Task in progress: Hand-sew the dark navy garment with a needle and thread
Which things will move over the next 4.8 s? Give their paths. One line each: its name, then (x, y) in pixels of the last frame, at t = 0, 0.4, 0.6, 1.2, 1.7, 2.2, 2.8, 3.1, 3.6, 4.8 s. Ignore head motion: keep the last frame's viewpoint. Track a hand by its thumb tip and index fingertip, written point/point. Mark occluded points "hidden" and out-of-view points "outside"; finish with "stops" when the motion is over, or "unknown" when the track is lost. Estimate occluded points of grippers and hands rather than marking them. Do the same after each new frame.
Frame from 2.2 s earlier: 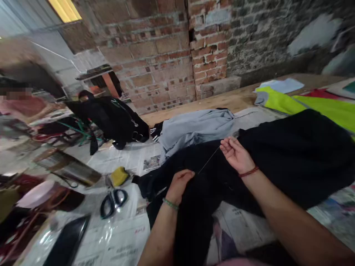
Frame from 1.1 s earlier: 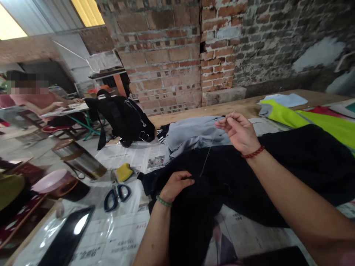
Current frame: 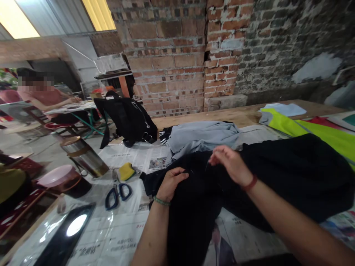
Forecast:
sewing needle with thread: (210, 160) (225, 165) (225, 163) (317, 167) (204, 182) (204, 182) (204, 181) (203, 178) (203, 174) (211, 163)
dark navy garment: (244, 186) (245, 180) (245, 179) (246, 180) (244, 181) (244, 181) (244, 181) (245, 181) (241, 179) (243, 179)
left hand: (189, 175)/(188, 175) (200, 183)/(199, 185) (201, 182)/(199, 188) (201, 180)/(200, 180) (199, 178)/(198, 177) (200, 179)/(200, 177) (202, 182)/(204, 181) (199, 179)/(203, 178) (197, 177)/(203, 176) (204, 178)/(202, 183)
right hand: (218, 152)/(216, 152) (226, 162)/(225, 162) (227, 162)/(225, 162) (307, 180)/(306, 182) (206, 188)/(204, 192) (206, 185)/(204, 189) (205, 183)/(205, 187) (222, 161)/(217, 157) (207, 177)/(203, 171) (211, 160)/(213, 162)

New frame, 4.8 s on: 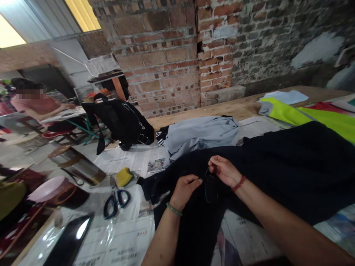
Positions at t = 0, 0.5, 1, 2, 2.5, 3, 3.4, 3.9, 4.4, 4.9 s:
sewing needle with thread: (210, 163) (220, 137) (227, 118) (197, 174) (198, 174) (199, 176) (197, 178) (196, 178) (198, 172) (203, 161)
left hand: (203, 180)/(202, 185) (200, 183)/(200, 181) (197, 182)/(196, 179) (197, 181)/(198, 181) (197, 180)/(198, 183) (199, 181)/(200, 185) (197, 178)/(198, 182) stops
right hand: (210, 159)/(212, 162) (221, 137)/(221, 135) (227, 119)/(229, 119) (201, 171)/(197, 175) (202, 171)/(197, 176) (200, 169)/(195, 170) (198, 174)/(190, 168) (203, 184)/(197, 181) (201, 172)/(200, 174) (204, 161)/(205, 162)

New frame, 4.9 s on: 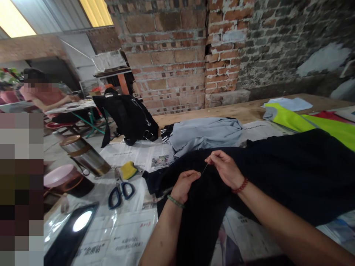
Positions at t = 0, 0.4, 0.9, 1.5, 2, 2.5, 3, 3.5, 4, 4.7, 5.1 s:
sewing needle with thread: (209, 158) (210, 144) (225, 117) (205, 161) (215, 159) (225, 153) (256, 172) (208, 176) (206, 177) (207, 174) (204, 172)
right hand: (210, 157)/(211, 159) (210, 146)/(210, 144) (222, 122)/(223, 121) (208, 163)/(203, 162) (218, 159)/(214, 158) (228, 153)/(225, 151) (278, 182)/(277, 179) (211, 181)/(210, 186) (209, 180)/(208, 185) (219, 153)/(213, 150) (210, 175)/(205, 172)

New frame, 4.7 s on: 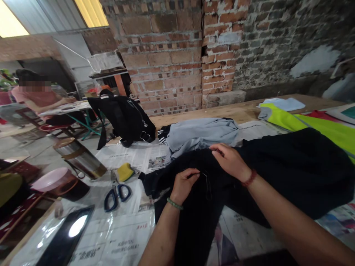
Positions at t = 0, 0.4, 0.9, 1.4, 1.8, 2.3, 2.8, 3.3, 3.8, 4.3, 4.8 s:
sewing needle with thread: (203, 174) (200, 173) (205, 173) (205, 165) (212, 151) (218, 138) (204, 148) (195, 169) (195, 171) (198, 168) (194, 169)
dark navy garment: (245, 181) (242, 179) (244, 177) (243, 178) (244, 178) (243, 177) stops
right hand: (214, 154)/(209, 151) (206, 175)/(202, 173) (206, 171)/(205, 171) (205, 163)/(206, 166) (212, 149)/(213, 151) (218, 136)/(220, 136) (206, 149)/(202, 147) (202, 167)/(195, 171) (200, 169)/(195, 172) (200, 165)/(196, 163) (196, 169)/(190, 165)

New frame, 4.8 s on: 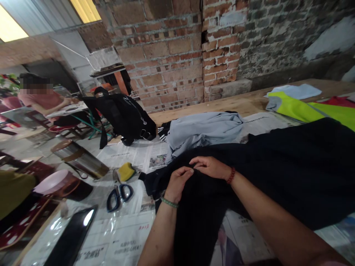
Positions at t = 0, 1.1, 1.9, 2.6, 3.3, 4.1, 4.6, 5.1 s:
sewing needle with thread: (194, 169) (192, 162) (208, 146) (231, 133) (192, 168) (191, 171) (193, 171) (196, 170)
left hand: (194, 171)/(194, 172) (194, 173)/(192, 171) (195, 174)/(193, 172) (191, 175)/(190, 171) (186, 171)/(185, 169) (188, 172)/(187, 169) (191, 173)/(192, 170) (193, 173)/(196, 170)
right hand: (196, 168)/(189, 164) (195, 161)/(193, 164) (209, 144)/(209, 147) (233, 133)/(235, 132) (198, 174)/(198, 174) (195, 175)/(195, 177) (195, 173)/(193, 170) (204, 155)/(198, 150)

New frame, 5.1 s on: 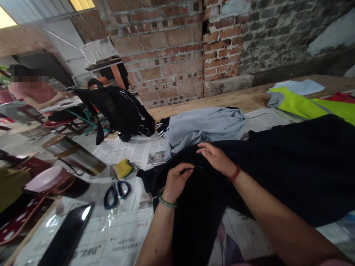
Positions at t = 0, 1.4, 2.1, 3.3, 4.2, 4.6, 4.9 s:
sewing needle with thread: (196, 167) (196, 160) (213, 139) (192, 166) (192, 167) (194, 164) (190, 166)
right hand: (204, 152)/(198, 146) (196, 155)/(198, 158) (215, 138)/(217, 138) (203, 164)/(192, 167) (198, 166)/(194, 169) (197, 160)/(190, 157) (197, 169)/(191, 163)

